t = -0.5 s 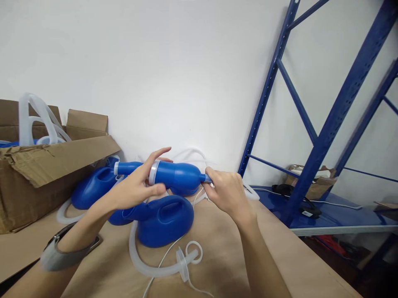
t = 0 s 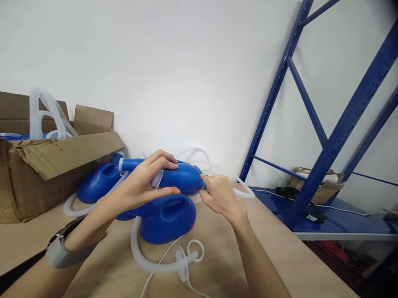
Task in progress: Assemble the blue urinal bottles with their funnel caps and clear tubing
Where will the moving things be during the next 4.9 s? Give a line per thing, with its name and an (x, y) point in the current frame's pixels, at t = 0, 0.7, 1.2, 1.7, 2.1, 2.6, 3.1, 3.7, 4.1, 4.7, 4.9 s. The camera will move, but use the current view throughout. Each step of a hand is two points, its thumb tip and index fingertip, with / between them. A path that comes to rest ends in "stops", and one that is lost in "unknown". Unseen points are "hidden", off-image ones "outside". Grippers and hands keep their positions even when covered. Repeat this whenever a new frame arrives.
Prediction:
blue funnel with white rim and lid: (179, 177) (178, 176) (155, 153) (164, 162) (167, 163) (169, 165) (162, 157) (213, 169) (224, 191) (237, 218) (237, 218)
clear bottle cap with tubing: (182, 264) (182, 264) (182, 264) (182, 264) (182, 264) (182, 264) (182, 264) (182, 264) (180, 277) (146, 191) (147, 185)
left hand: (179, 189)/(175, 170) (185, 176)/(172, 165) (160, 151)/(148, 145) (169, 159)/(157, 151) (172, 161)/(160, 154) (174, 162)/(163, 156) (162, 148)/(154, 150) (188, 236)/(190, 209) (181, 280)/(187, 260) (145, 194)/(150, 182) (147, 188)/(150, 179)
right hand: (202, 185)/(201, 188) (203, 183)/(201, 182) (205, 170)/(199, 168) (201, 169)/(190, 174) (194, 170)/(189, 177) (194, 169)/(187, 175) (188, 195)/(184, 175) (229, 158)/(226, 160) unknown

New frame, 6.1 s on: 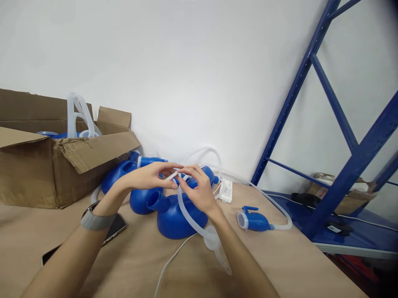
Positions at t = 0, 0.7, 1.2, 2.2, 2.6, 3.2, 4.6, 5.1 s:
clear bottle cap with tubing: (211, 238) (211, 238) (211, 238) (211, 238) (211, 238) (211, 238) (134, 177) (155, 196)
white plastic ring: (172, 175) (160, 193) (158, 196) hidden hidden hidden (154, 197) hidden
left hand: (177, 185)/(184, 169) (160, 196)/(163, 187) (162, 197)/(162, 189) (170, 179)/(172, 192) (171, 184)/(182, 180) (162, 186)/(166, 183) (145, 185)/(142, 171) (162, 194)/(158, 182)
right hand: (179, 179)/(176, 172) (187, 203)/(186, 192) (186, 205)/(186, 192) (187, 204)/(183, 191) (185, 204)/(182, 192) (211, 205)/(202, 195) (176, 193)/(175, 179) (178, 200)/(178, 194)

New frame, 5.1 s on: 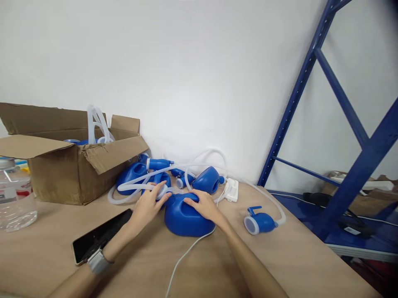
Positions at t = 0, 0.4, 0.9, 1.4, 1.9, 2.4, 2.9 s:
left hand: (168, 192)/(165, 182) (174, 192)/(166, 182) (172, 193)/(171, 182) (174, 194)/(171, 182) (179, 188)/(175, 190) (176, 188)/(171, 194) (175, 186)/(177, 182)
right hand: (183, 198)/(184, 192) (182, 200)/(183, 194) (182, 200)/(183, 194) (184, 199)/(186, 195) (178, 197)/(192, 205) (176, 195)/(192, 204) (176, 193)/(187, 196)

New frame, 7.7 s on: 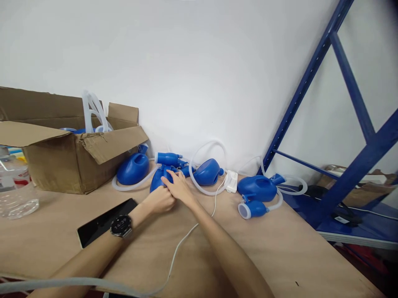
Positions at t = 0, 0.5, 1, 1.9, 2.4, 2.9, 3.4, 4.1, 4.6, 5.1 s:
blue urinal bottle: (163, 180) (172, 193) (193, 220) (196, 224) stops
blue funnel with handle: (168, 159) (174, 164) (190, 184) (187, 188) (186, 184) (185, 183) (184, 186) (185, 183) (184, 184) (183, 186)
translucent round lid: (156, 157) (163, 165) (182, 194) (180, 192) (178, 187) (176, 186) (174, 189) (161, 195) hidden hidden
white plastic ring: (157, 157) (165, 165) (184, 191) (182, 190) (181, 186) (179, 185) (178, 188) (176, 184) (175, 185) (173, 189)
left hand: (173, 200)/(175, 199) (150, 180)/(148, 175) (143, 175)/(143, 178) (187, 200)/(179, 185) (186, 194)/(177, 182) (188, 191)/(177, 179) (183, 200)/(173, 182) (170, 195)/(162, 195) (169, 193)/(169, 185) (177, 196)/(172, 201)
right hand: (162, 176)/(167, 169) (176, 183)/(173, 172) (207, 212)/(197, 193) (181, 204)/(179, 178) (179, 201)/(178, 177) (178, 197)/(179, 175) (177, 203)/(179, 178) (175, 198)/(180, 174) (175, 197)/(180, 175) (176, 198)/(178, 177)

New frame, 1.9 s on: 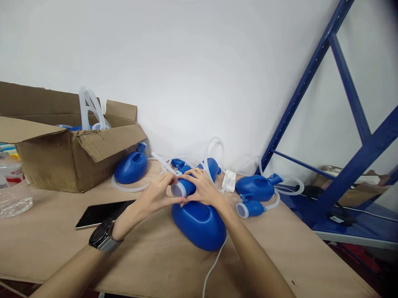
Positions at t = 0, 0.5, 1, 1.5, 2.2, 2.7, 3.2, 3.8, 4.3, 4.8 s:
blue funnel with handle: (186, 187) (184, 184) (184, 183) (182, 185) (183, 182) (182, 183) (181, 185) (184, 181) (191, 172) (159, 171)
translucent round lid: (178, 191) (176, 186) (174, 185) (172, 188) (159, 194) hidden hidden hidden hidden (153, 199)
white plastic ring: (180, 190) (179, 185) (178, 185) (176, 187) (174, 183) (173, 184) (171, 188) (163, 197) (156, 205) (156, 205)
left hand: (186, 199)/(178, 184) (185, 193)/(175, 181) (186, 190)/(175, 178) (181, 199)/(171, 181) (168, 194)/(160, 194) (167, 192)/(167, 184) (176, 195)/(170, 200) (166, 196)/(158, 202) (167, 189)/(166, 174) unknown
right hand: (179, 203)/(177, 177) (177, 200)/(177, 176) (176, 196)/(178, 175) (175, 203)/(178, 177) (173, 197)/(179, 173) (173, 196)/(179, 174) (174, 197)/(177, 176) (176, 195)/(179, 173) (178, 188)/(183, 158) (179, 180)/(181, 158)

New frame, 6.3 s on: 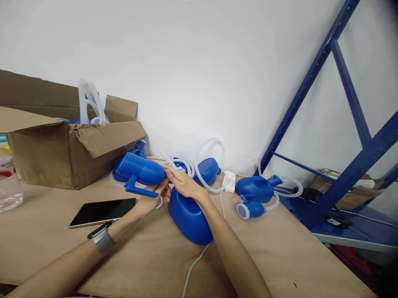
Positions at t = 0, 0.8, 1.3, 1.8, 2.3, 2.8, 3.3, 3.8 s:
blue funnel with handle: (142, 171) (135, 173) (142, 171) (160, 170) (157, 174) (157, 175) (155, 178) (158, 174)
left hand: (170, 176)/(168, 191) (164, 180)/(161, 194) (174, 185)/(171, 184) (162, 169)/(158, 162) (159, 168)/(150, 162) (160, 170)/(149, 161) (156, 178)/(146, 162) (157, 161)/(149, 162)
right hand: (165, 168)/(156, 165) (164, 171)/(156, 165) (178, 164)/(171, 166) (180, 171)/(174, 163) (167, 183)/(174, 177) (167, 185)/(179, 187) (167, 188)/(178, 190) (166, 180)/(179, 187)

